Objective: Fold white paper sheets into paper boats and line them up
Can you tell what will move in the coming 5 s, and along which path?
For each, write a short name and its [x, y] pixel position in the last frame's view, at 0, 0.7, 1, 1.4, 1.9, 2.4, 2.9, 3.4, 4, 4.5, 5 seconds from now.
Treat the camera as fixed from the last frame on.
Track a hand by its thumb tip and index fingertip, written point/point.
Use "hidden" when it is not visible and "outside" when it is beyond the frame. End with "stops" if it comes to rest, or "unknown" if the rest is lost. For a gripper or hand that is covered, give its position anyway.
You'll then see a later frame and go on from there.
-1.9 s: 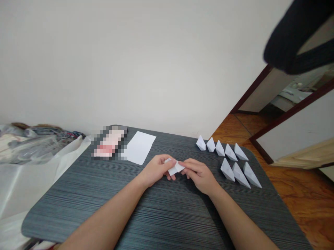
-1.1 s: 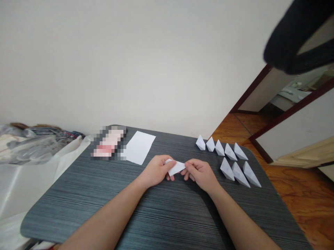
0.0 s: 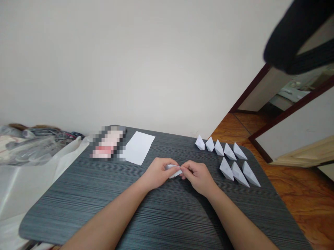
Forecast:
left hand: [178, 167]/[180, 170] [175, 162]/[176, 170] [173, 160]/[173, 170] [174, 158]/[174, 167] [174, 158]/[175, 166] [178, 165]/[180, 170] [179, 167]/[180, 168] [178, 167]/[177, 166] [178, 170]/[177, 173] [176, 164]/[178, 169] [179, 167]/[181, 167]
right hand: [183, 168]/[182, 174] [185, 166]/[183, 172] [185, 165]/[184, 172] [189, 161]/[186, 170] [186, 167]/[182, 161] [186, 167]/[182, 166] [185, 165]/[182, 167] [184, 165]/[187, 168] [182, 167]/[181, 172] [183, 173]/[180, 170] [186, 165]/[185, 167]

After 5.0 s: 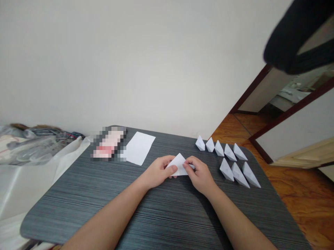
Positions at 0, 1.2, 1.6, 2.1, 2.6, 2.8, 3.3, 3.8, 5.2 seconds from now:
partly folded white paper: [179, 166] [178, 168] [180, 167] [180, 163] [180, 161] [180, 161] [182, 169] [182, 178] [176, 165]
left hand: [179, 167]/[181, 167] [177, 168]/[177, 169] [177, 167]/[176, 170] [175, 161]/[177, 165] [173, 157]/[174, 156] [173, 157]/[173, 154] [175, 163]/[176, 155] [177, 165]/[177, 169] [175, 163]/[174, 166]
right hand: [186, 165]/[185, 167] [182, 170]/[183, 174] [182, 170]/[182, 173] [187, 165]/[187, 172] [190, 161]/[188, 171] [191, 160]/[187, 171] [189, 166]/[187, 164] [184, 168]/[180, 163] [185, 172]/[180, 170]

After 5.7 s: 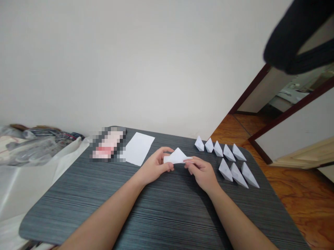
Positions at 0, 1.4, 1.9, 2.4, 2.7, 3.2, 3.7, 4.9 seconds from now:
partly folded white paper: [177, 157] [176, 161] stops
left hand: [174, 164]/[175, 153] [174, 164]/[174, 154] [174, 165]/[175, 166] [176, 169]/[177, 168] [175, 168]/[177, 171] [177, 169]/[178, 171] [176, 169]/[177, 171] [176, 169]/[175, 161]
right hand: [188, 164]/[183, 164] [185, 164]/[184, 158] [184, 163]/[182, 168] [184, 164]/[182, 172] [184, 163]/[182, 173] [180, 170]/[180, 171] [182, 166]/[182, 174] [183, 166]/[184, 173]

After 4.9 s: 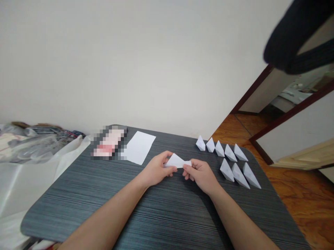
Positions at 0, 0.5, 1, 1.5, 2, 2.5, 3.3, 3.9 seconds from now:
left hand: [177, 169]/[176, 160] [175, 161]/[173, 157] [174, 159]/[174, 154] [175, 160]/[174, 157] [177, 167]/[179, 165] [177, 166]/[173, 173] [177, 165]/[176, 172] [178, 167]/[179, 160]
right hand: [184, 166]/[185, 173] [188, 162]/[188, 169] [189, 161]/[188, 169] [188, 164]/[188, 158] [186, 165]/[185, 167] [186, 165]/[185, 163] [186, 164]/[183, 167] [187, 165]/[183, 168]

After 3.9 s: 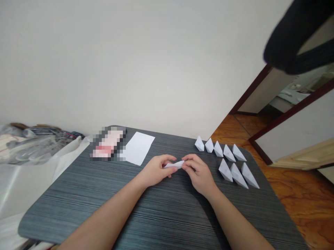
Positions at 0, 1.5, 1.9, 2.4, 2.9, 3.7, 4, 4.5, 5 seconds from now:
partly folded white paper: [175, 165] [170, 169] [167, 173] [167, 176] [169, 172] [180, 160] stops
left hand: [177, 168]/[178, 161] [177, 166]/[178, 170] [177, 168]/[177, 172] [178, 168]/[177, 172] [171, 156]/[176, 161] [173, 163]/[174, 169] [172, 163]/[173, 169] [172, 164]/[177, 166] [170, 163]/[176, 160]
right hand: [186, 166]/[182, 168] [183, 169]/[178, 168] [185, 170]/[179, 171] [183, 172]/[178, 172] [184, 167]/[184, 173] [193, 159]/[190, 156] [196, 160]/[193, 156] [190, 160]/[188, 159] [191, 159]/[190, 159]

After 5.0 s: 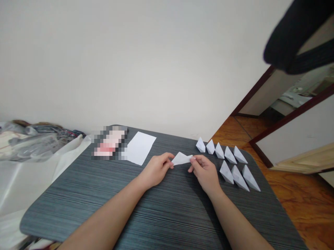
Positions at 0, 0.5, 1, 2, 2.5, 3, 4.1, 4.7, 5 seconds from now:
partly folded white paper: [181, 159] [176, 165] [175, 165] [173, 166] [174, 165] [175, 165] [174, 169] stops
left hand: [171, 163]/[177, 160] [178, 169]/[180, 169] [178, 167]/[177, 174] [179, 169]/[181, 169] [178, 166]/[179, 170] [177, 166]/[179, 164] [180, 165]/[181, 169] stops
right hand: [192, 159]/[190, 160] [186, 165]/[185, 168] [186, 166]/[185, 164] [184, 167]/[181, 171] [185, 167]/[183, 170] [182, 169]/[181, 169] [184, 168]/[180, 167] [185, 171]/[180, 173] [185, 168]/[181, 173]

